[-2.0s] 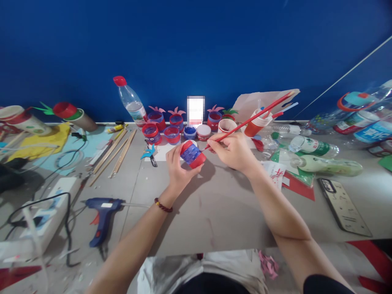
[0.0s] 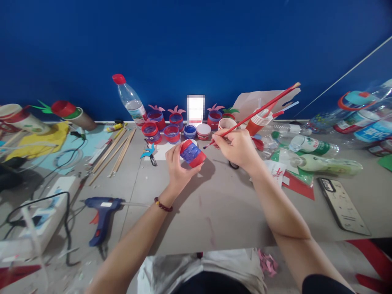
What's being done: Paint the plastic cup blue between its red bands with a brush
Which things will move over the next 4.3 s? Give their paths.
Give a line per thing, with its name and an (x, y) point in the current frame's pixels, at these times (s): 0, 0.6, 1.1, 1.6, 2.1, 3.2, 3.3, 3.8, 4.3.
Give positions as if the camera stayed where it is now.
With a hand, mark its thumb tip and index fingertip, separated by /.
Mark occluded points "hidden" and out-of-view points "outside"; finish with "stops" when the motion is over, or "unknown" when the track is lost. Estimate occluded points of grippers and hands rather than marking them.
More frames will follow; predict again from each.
long red paintbrush: (251, 116) (249, 123) (247, 119) (242, 126) (246, 121) (249, 124) (246, 125) (250, 117) (247, 127)
right hand: (213, 137)/(213, 147) (205, 146)/(203, 157) (211, 138)/(210, 148) (202, 148)/(202, 159) (210, 137)/(209, 147) (206, 142)/(204, 153) (203, 146)/(202, 157) (211, 136)/(209, 145) (203, 144)/(200, 153)

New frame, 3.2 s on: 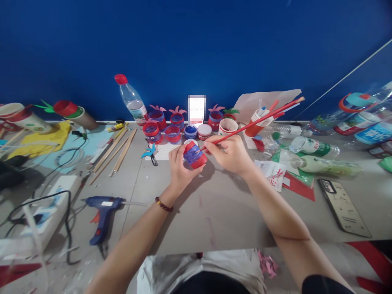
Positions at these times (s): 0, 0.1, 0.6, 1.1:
right hand: (207, 143)/(205, 153) (204, 146)/(203, 157) (212, 136)/(210, 145) (204, 144)/(201, 153)

